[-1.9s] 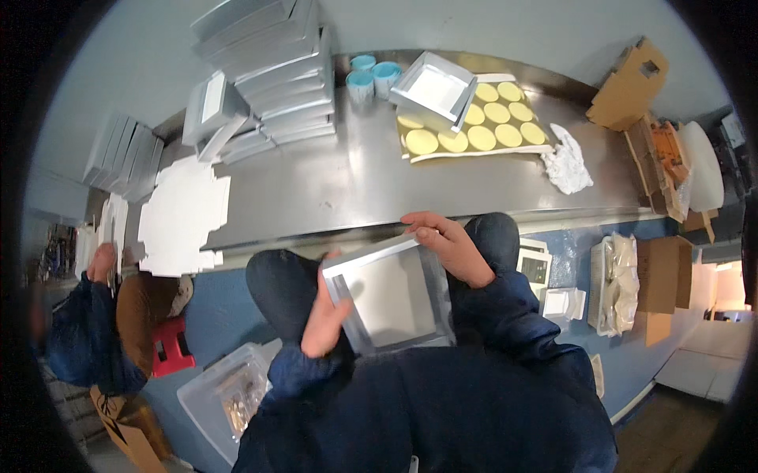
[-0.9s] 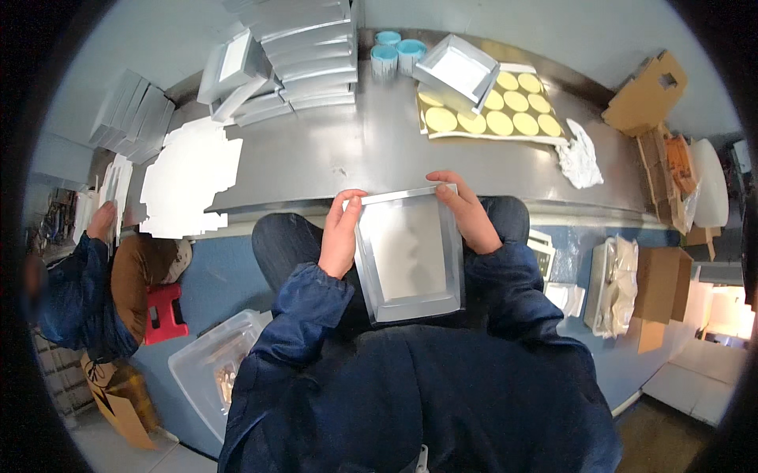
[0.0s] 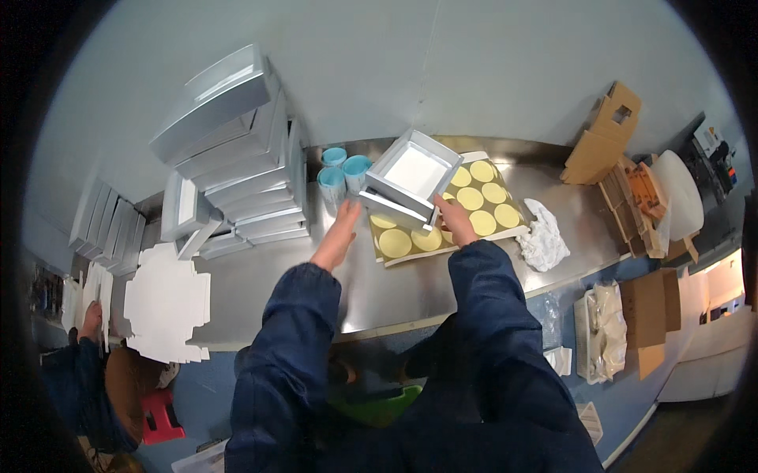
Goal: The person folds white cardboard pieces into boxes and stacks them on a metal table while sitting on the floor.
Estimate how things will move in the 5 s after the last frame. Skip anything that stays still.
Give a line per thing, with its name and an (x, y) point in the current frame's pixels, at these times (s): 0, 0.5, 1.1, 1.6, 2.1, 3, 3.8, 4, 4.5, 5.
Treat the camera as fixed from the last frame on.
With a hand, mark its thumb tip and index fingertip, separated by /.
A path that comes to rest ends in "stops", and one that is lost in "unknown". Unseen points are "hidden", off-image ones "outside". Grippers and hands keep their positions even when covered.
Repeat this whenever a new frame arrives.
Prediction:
folded silver cardboard box: (400, 206) (418, 210) stops
white die-cut cardboard sheet: (167, 303) (167, 303) (167, 303) (174, 304) (173, 298) (162, 319) (149, 338) (146, 341) (154, 331) (164, 398)
left hand: (354, 203)/(348, 200) (377, 196)/(384, 196) (211, 324)/(194, 317) (192, 347)/(192, 357) (180, 348)/(188, 352) (172, 361)/(176, 364) (173, 365)/(175, 355) (178, 360)/(175, 347) (190, 356)/(184, 345) (155, 413)/(162, 379)
right hand: (433, 195)/(436, 203) (443, 194)/(441, 186) (457, 264)/(455, 255) (433, 290)/(428, 286) (413, 293)/(407, 291) (221, 359)/(204, 339) (185, 363)/(193, 349) (184, 360)/(193, 349) (130, 307)/(136, 292) (251, 450)/(215, 418)

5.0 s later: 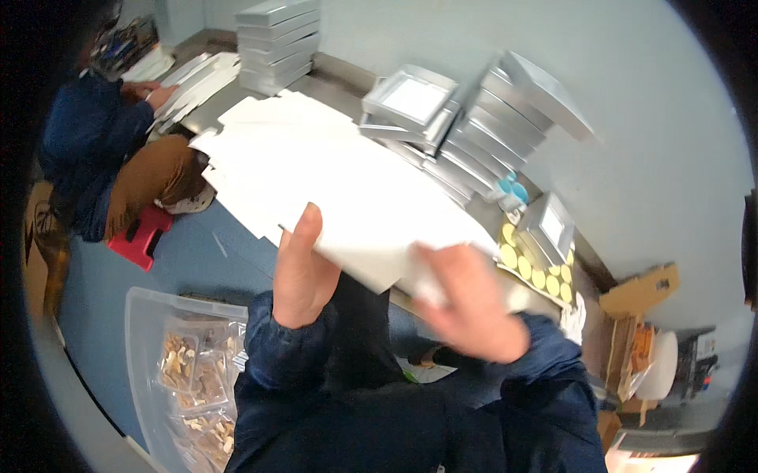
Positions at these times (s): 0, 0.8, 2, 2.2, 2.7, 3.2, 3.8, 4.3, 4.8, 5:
white die-cut cardboard sheet: (361, 207) (453, 292) (457, 290) (453, 294) (459, 294) (453, 296) (461, 299) (459, 308) stops
left hand: (318, 211)/(327, 191) (390, 263)/(400, 258) (422, 259)/(411, 244) (415, 266)/(409, 258) (440, 270)/(439, 255) (438, 267)/(438, 244) (468, 276)/(482, 260) (471, 274)/(473, 273) (464, 287)/(470, 286) (461, 286)/(467, 289)
right hand: (393, 322)/(394, 267) (496, 302)/(485, 297) (484, 286)/(484, 286) (480, 292)/(477, 293) (467, 284)/(474, 277) (470, 278)/(478, 270) (469, 287)/(472, 286) (483, 298)/(469, 304) (458, 314)/(452, 321) (455, 315)/(453, 321)

